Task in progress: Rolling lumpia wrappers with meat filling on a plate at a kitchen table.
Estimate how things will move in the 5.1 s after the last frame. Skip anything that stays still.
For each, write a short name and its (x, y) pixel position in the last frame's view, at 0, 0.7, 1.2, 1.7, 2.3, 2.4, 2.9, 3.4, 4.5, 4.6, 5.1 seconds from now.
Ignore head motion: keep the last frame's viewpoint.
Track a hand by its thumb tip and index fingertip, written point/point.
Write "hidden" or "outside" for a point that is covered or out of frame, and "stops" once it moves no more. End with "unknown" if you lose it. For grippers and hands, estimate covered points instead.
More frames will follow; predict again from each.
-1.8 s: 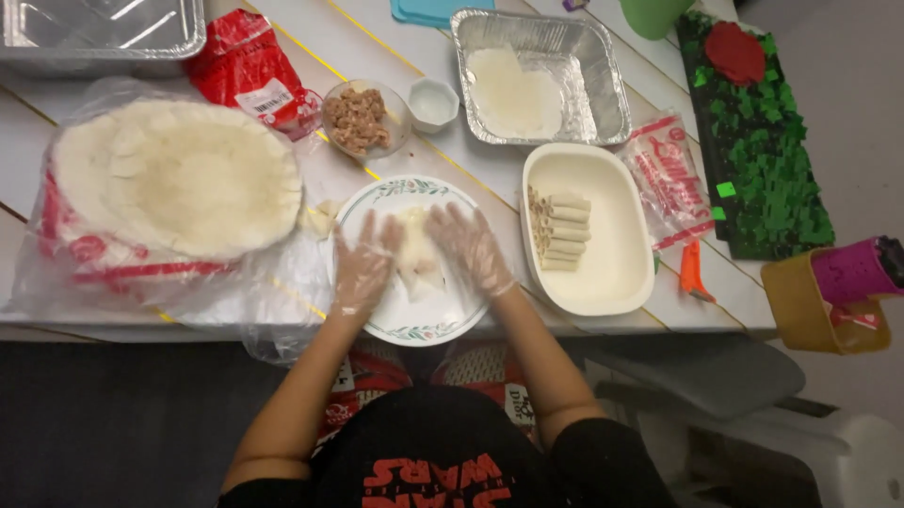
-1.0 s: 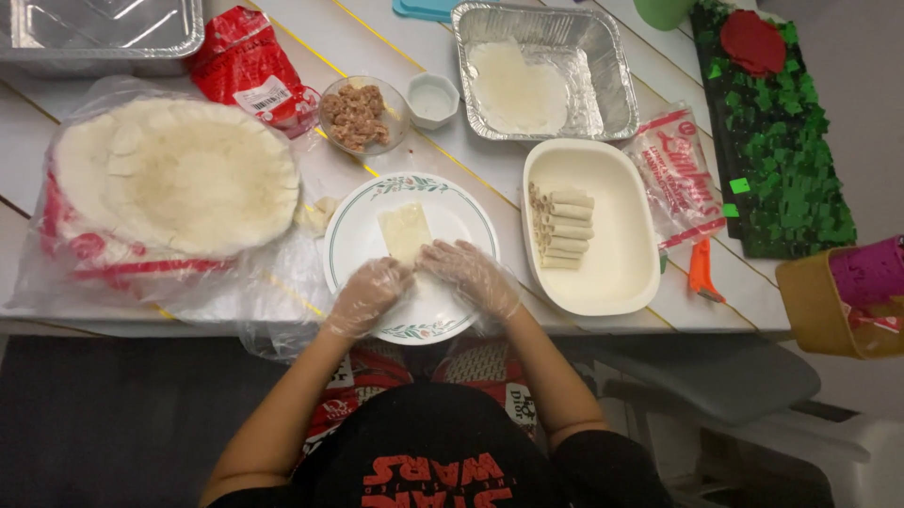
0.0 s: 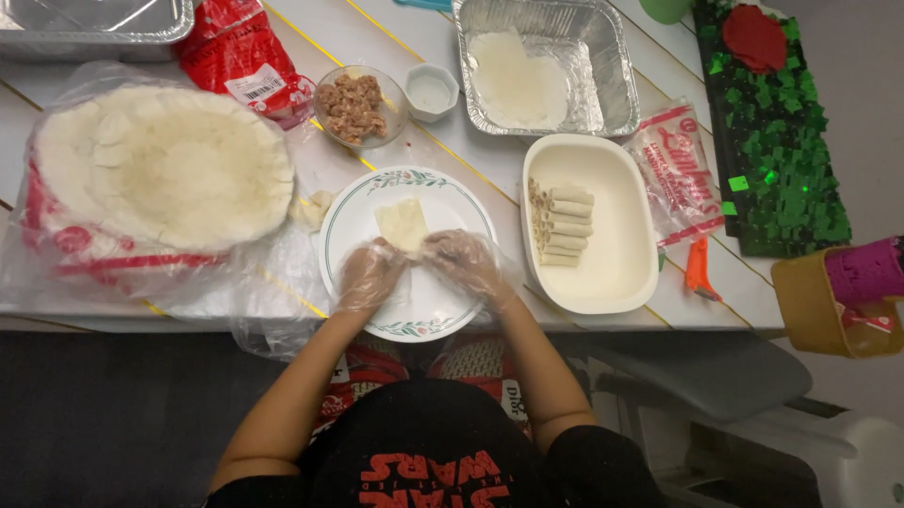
left hand: (407, 256)/(392, 260) (381, 238)/(380, 228) (399, 264)/(398, 263) (406, 262)/(398, 261) (402, 255)/(396, 254) (403, 255)/(396, 258) (406, 249)/(394, 262) (404, 243)/(397, 252) (390, 230)/(381, 242) (397, 242)/(387, 253) (403, 259)/(396, 263)
right hand: (424, 259)/(423, 248) (414, 249)/(427, 247) (419, 247)/(429, 244) (413, 261)/(412, 252) (407, 252)/(409, 249) (410, 249)/(414, 244) (421, 249)/(418, 246) (405, 230)/(408, 209) (413, 235)/(423, 236) (418, 244)/(426, 247) (414, 260)/(417, 258)

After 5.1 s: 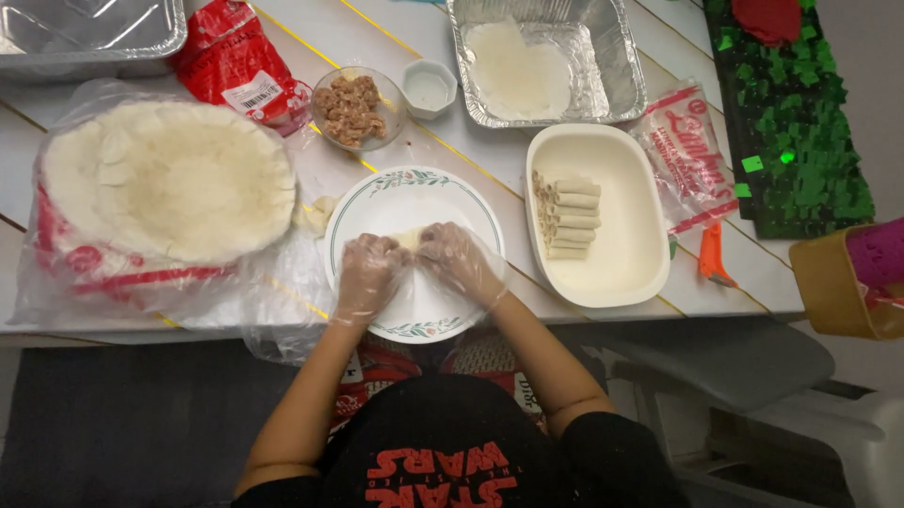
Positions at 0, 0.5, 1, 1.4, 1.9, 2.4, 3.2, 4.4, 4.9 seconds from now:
lumpia wrapper with meat filling: (410, 241) (411, 239) (410, 240) (409, 241) (414, 247) (426, 251) (429, 261) (403, 263) (358, 246)
left hand: (405, 260)/(398, 265) (405, 252)/(394, 262) (404, 244)/(395, 255) (397, 250)/(395, 256) (402, 254)/(401, 256) (425, 262)/(422, 250) (432, 276)/(427, 259) (421, 268)/(410, 251) (375, 253)/(354, 227)
right hand: (416, 260)/(420, 258) (426, 259)/(421, 253) (422, 247)/(421, 247) (417, 249)/(415, 247) (417, 246)/(414, 235) (431, 251)/(424, 244) (437, 272)/(435, 258) (433, 216)/(440, 184) (419, 114)/(428, 71)

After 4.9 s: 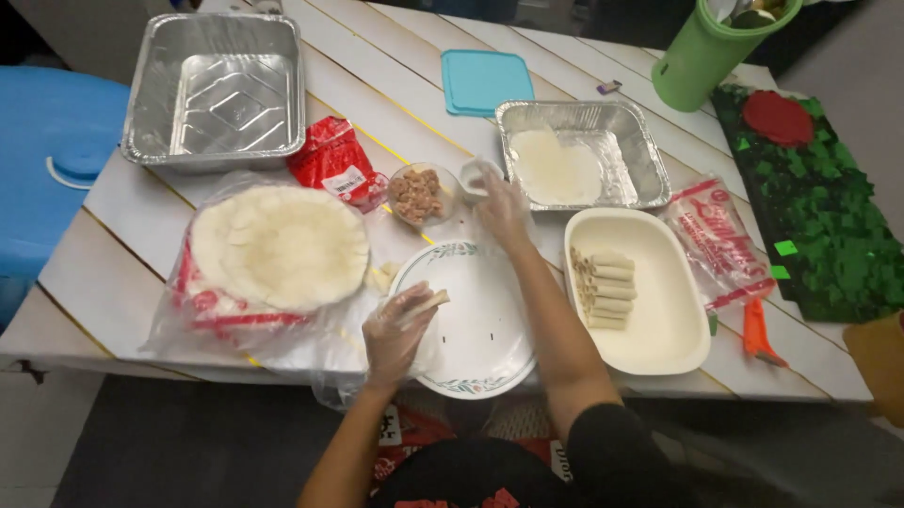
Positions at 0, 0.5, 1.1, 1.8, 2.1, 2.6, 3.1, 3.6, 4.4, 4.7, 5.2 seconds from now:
lumpia wrapper with meat filling: (427, 303) (449, 307) (477, 324) (473, 326) (478, 330) (487, 328) (488, 327) (482, 327) (487, 326) (490, 325) (495, 325)
left hand: (439, 310)/(425, 287) (460, 315)/(446, 302) (480, 332)/(468, 318) (484, 336)/(469, 324) (485, 341)/(475, 334) (483, 346)/(472, 333) (485, 340)/(472, 327) (494, 340)/(481, 324) stops
right hand: (475, 204)/(485, 172) (461, 319)/(459, 300) (469, 337)/(475, 295) (478, 339)/(475, 328) (482, 340)/(480, 327) (491, 340)/(491, 325) (493, 338)/(497, 324) (479, 344)/(480, 327) (494, 337)/(493, 328) (502, 339)/(502, 325) (498, 333)/(503, 314)

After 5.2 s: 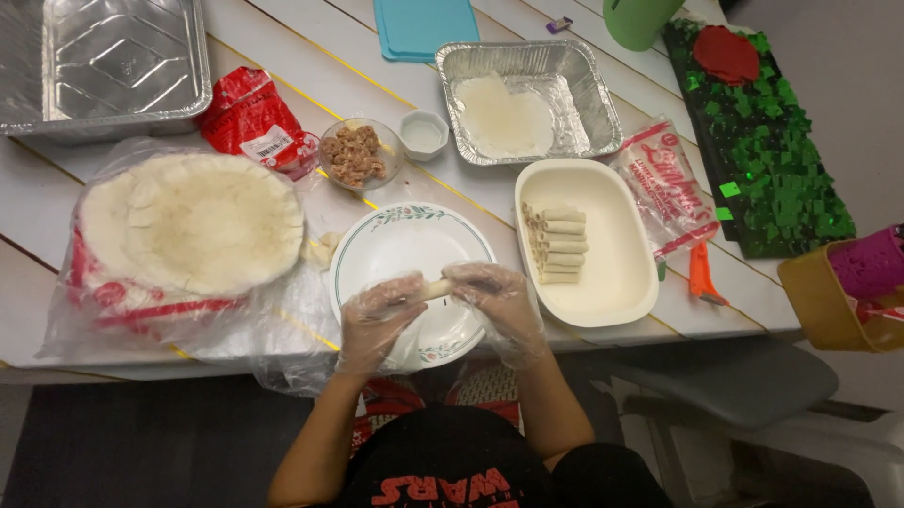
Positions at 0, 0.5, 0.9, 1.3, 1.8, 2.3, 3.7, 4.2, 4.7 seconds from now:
lumpia wrapper with meat filling: (435, 289) (435, 294) (426, 297) (419, 302) (420, 293) (374, 267) (410, 286) (414, 292) (418, 291)
left hand: (432, 307)/(418, 288) (434, 310)/(421, 294) (435, 310)/(423, 300) (442, 311)/(427, 299) (428, 303)/(414, 287) (378, 283)/(367, 263) (416, 296)/(405, 276) (422, 309)/(407, 295) (424, 304)/(413, 300)
right hand: (438, 297)/(444, 277) (438, 302)/(440, 279) (428, 312)/(425, 299) (427, 310)/(422, 303) (444, 282)/(446, 252) (440, 152)/(436, 140) (416, 294)/(419, 276) (427, 300)/(423, 291) (417, 306)/(423, 293)

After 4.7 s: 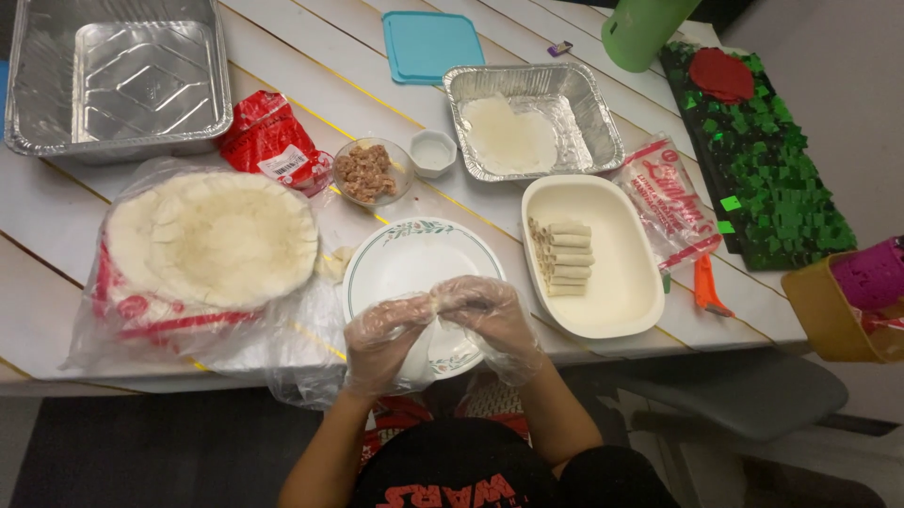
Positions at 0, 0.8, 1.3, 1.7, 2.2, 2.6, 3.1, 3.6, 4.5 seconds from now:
lumpia wrapper with meat filling: (434, 303) (439, 303) (484, 315) (584, 277) (572, 253) (561, 246) stops
left hand: (440, 316)/(430, 312) (450, 315)/(433, 307) (485, 331)/(470, 321) (526, 321)/(512, 282) (514, 317)/(506, 287) (466, 304)/(458, 274) (344, 293)/(311, 270) (342, 278)/(331, 269) (333, 260)/(322, 277)
right hand: (432, 318)/(438, 305) (441, 319)/(444, 304) (497, 318)/(499, 300) (593, 274)/(590, 265) (588, 250)/(591, 238) (652, 261)/(660, 250) (669, 306)/(675, 289) (676, 312)/(673, 297) (681, 200)/(682, 189)

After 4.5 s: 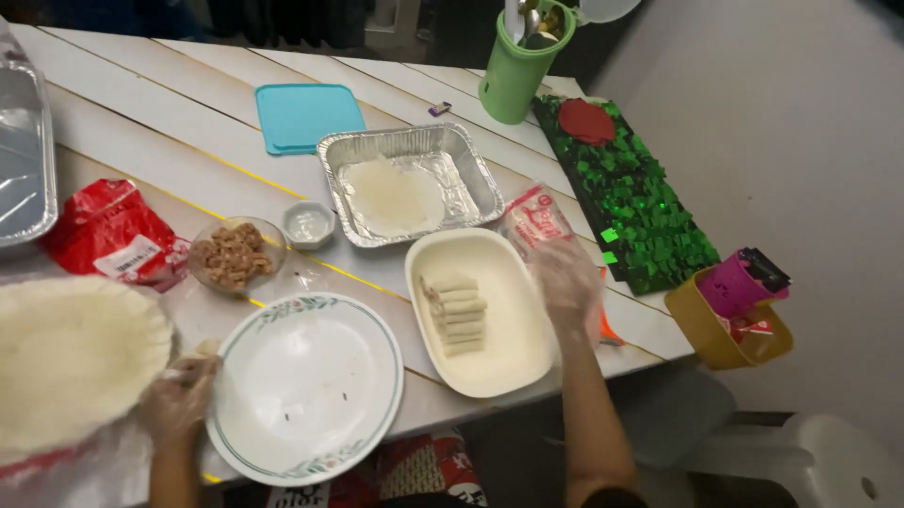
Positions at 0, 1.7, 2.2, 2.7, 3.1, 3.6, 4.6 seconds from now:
thin round lumpia wrapper: (384, 195) (438, 169) (461, 170) (447, 182) stops
thin round lumpia wrapper: (415, 200) (415, 200) (415, 200) (399, 201) (398, 153) (348, 191) (330, 408)
small aluminum foil tray: (410, 183) (410, 183) (410, 183) (410, 183) (392, 163) (404, 169) (404, 169)
left hand: (212, 362)/(202, 381) (220, 354)/(220, 360) (224, 358)/(225, 356) (219, 348)/(222, 352) (220, 350)/(221, 352) (214, 356)/(212, 347) (305, 387)/(293, 373)
right hand: (542, 260)/(540, 249) (473, 142)/(475, 145) (444, 165)/(444, 168) (389, 177)/(396, 176) (394, 123)/(398, 128) (367, 154)/(364, 155) (364, 386)/(336, 338)

